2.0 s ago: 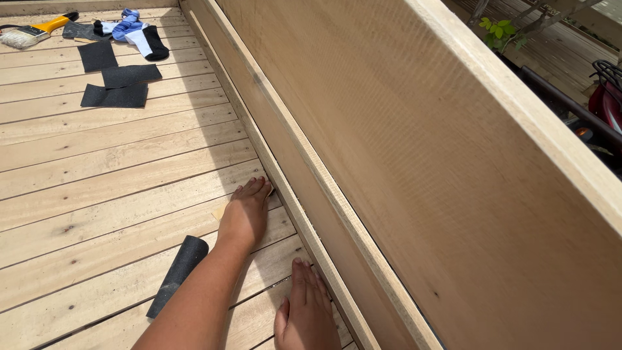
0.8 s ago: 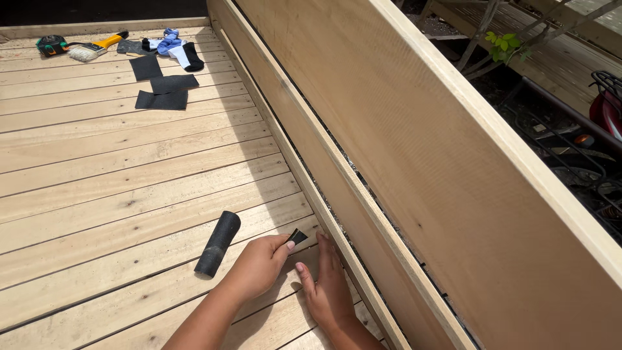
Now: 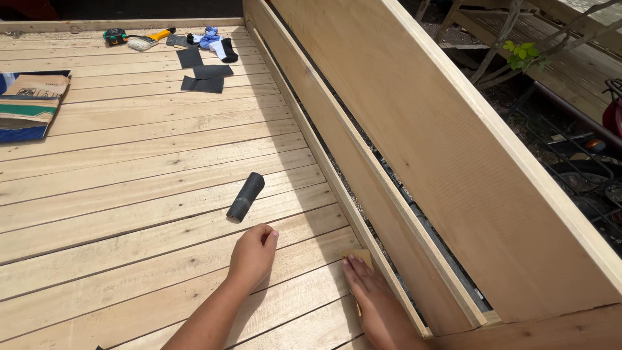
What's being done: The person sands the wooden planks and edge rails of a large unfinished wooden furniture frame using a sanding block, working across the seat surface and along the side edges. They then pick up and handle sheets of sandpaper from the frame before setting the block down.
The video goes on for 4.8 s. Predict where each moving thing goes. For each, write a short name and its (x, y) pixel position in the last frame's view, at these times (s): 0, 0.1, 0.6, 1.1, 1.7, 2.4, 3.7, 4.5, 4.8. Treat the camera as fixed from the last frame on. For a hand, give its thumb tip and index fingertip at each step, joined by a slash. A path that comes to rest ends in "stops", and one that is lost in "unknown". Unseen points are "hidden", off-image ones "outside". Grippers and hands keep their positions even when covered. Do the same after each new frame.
folded tan-backed sandpaper piece: (359, 261) (355, 269) (340, 240) (333, 226) (323, 203) (340, 235) (338, 233) (341, 238) (310, 171)
left hand: (276, 233)/(274, 240) (277, 235)/(274, 238) (284, 245)/(279, 239) (284, 250)/(280, 242) (284, 252)/(282, 241) (291, 247)/(284, 217) stops
right hand: (359, 290)/(347, 259) (355, 301)/(349, 269) (334, 256)/(335, 235) (338, 251)/(328, 228) (331, 229)/(322, 207) (344, 259)/(334, 233) (343, 259)/(336, 235) (349, 263)/(338, 240) (314, 186)/(306, 170)

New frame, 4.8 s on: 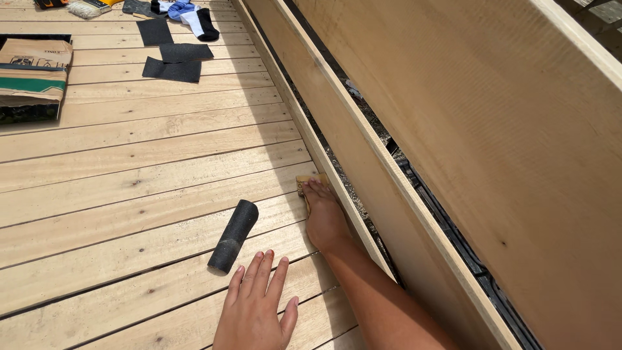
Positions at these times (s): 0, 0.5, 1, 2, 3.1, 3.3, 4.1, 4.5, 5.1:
folded tan-backed sandpaper piece: (310, 184) (360, 297) (339, 244) (337, 242) (349, 270) (346, 261) (373, 314) (385, 347) outside
left hand: (293, 297)/(283, 255) (294, 294)/(283, 252) (295, 296)/(283, 252) (293, 289)/(281, 249) (291, 290)/(281, 248) (292, 290)/(281, 248) (291, 289)/(280, 250) (289, 290)/(279, 251) outside/(389, 347)
right hand: (315, 203)/(305, 183) (349, 332)/(353, 295) (351, 275)/(336, 248) (347, 270)/(336, 246) (357, 303)/(345, 273) (357, 306)/(341, 269) (380, 349)/(367, 313) outside/(373, 338) outside

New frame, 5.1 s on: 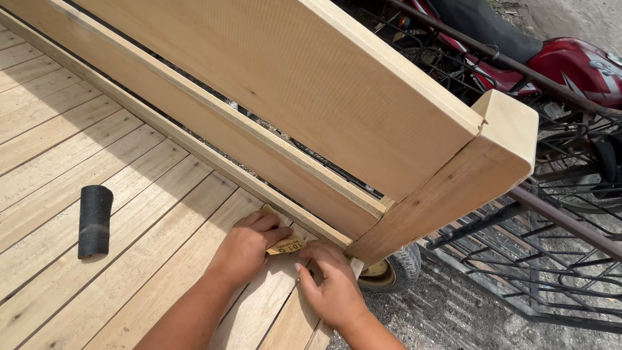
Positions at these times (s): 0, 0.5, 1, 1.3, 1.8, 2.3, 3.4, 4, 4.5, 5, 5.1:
folded tan-backed sandpaper piece: (284, 239) (312, 252) (288, 246) (221, 231) (283, 236) (299, 263) (296, 253) (273, 271) (273, 267) (272, 266) (245, 303)
left hand: (271, 251)/(287, 231) (321, 277)/(335, 255) (306, 267)/(314, 253) (230, 231)/(217, 244) (290, 248)/(283, 225) (319, 270)/(327, 251) (329, 268)/(335, 257) (301, 297)/(308, 274) (286, 290)/(301, 258) (290, 289)/(302, 258) (268, 324)/(280, 289)
right hand: (302, 270)/(305, 255) (352, 271)/(348, 271) (326, 273)/(348, 266) (293, 283)/(309, 258) (387, 286)/(388, 287) (332, 292)/(344, 273) (345, 280)/(346, 269) stops

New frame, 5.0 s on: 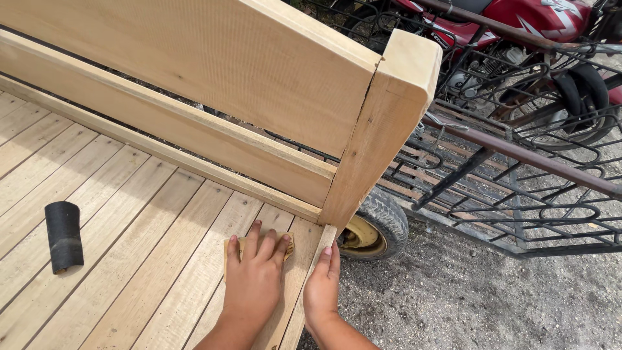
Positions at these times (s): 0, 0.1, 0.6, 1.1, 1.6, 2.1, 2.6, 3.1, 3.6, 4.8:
folded tan-backed sandpaper piece: (257, 249) (237, 288) (243, 304) (255, 248) (209, 225) (256, 280) (261, 265) (273, 241) (274, 233) (276, 235)
left hand: (277, 267)/(285, 236) (262, 304)/(268, 269) (282, 319)/(292, 288) (253, 257)/(257, 247) (212, 231)/(211, 226) (288, 308)/(297, 285) (293, 287)/(302, 264) (301, 260)/(310, 240) (308, 246)/(318, 227) (308, 248)/(317, 228)
right hand: (329, 250)/(330, 241) (328, 250)/(330, 242) (330, 251)/(331, 243) (285, 262)/(297, 235) (237, 301)/(282, 248) (332, 288)/(333, 294) (317, 274)/(333, 247) stops

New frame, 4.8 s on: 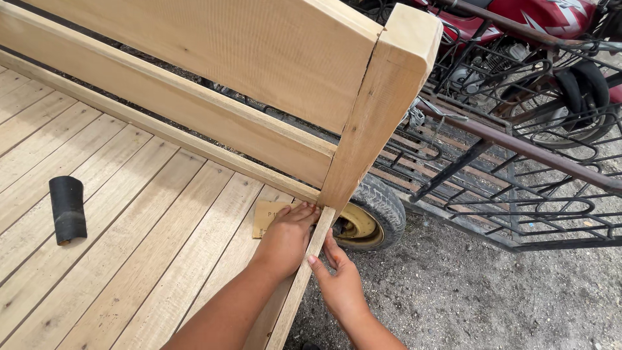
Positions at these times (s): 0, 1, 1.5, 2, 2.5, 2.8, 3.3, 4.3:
folded tan-backed sandpaper piece: (275, 219) (242, 250) (234, 252) (219, 281) (169, 276) (192, 261) (245, 239) (282, 197)
left hand: (306, 232)/(315, 213) (269, 264)/(281, 243) (258, 268)/(272, 238) (250, 291)/(259, 260) (191, 288)/(199, 266) (155, 238)/(181, 237) (218, 229)/(240, 227) (160, 232)/(148, 221)
right hand: (310, 259)/(328, 233) (308, 259)/(327, 233) (307, 261)/(327, 234) (307, 260)/(327, 232) (310, 257)/(337, 216) (204, 319)/(237, 245) (265, 254)/(273, 214) (265, 221)/(275, 190)

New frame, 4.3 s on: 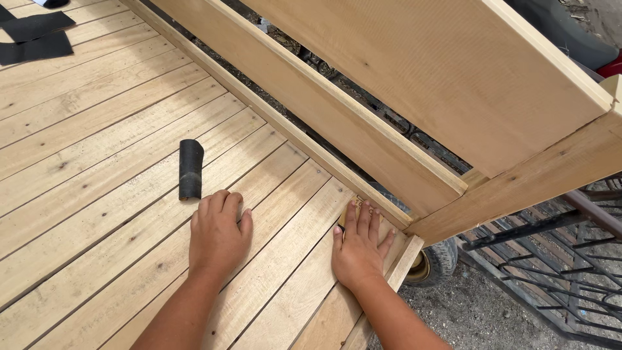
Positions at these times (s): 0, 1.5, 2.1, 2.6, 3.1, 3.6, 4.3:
folded tan-backed sandpaper piece: (358, 212) (347, 205) (353, 209) (316, 211) (268, 193) (302, 196) (230, 275)
curled black sandpaper sheet: (191, 170) (191, 170) (7, 235) outside stops
left hand: (248, 213)/(239, 199) (267, 224)/(244, 191) (131, 202)/(86, 188) (171, 213)/(152, 190) (241, 258)/(220, 224) (195, 242)/(164, 212) (76, 245)/(28, 234)
right hand: (336, 230)/(351, 203) (326, 224)/(332, 199) (332, 226)/(339, 202) (291, 231)/(290, 201) (258, 228)/(242, 199) (302, 220)/(300, 191) (225, 305)/(213, 272)

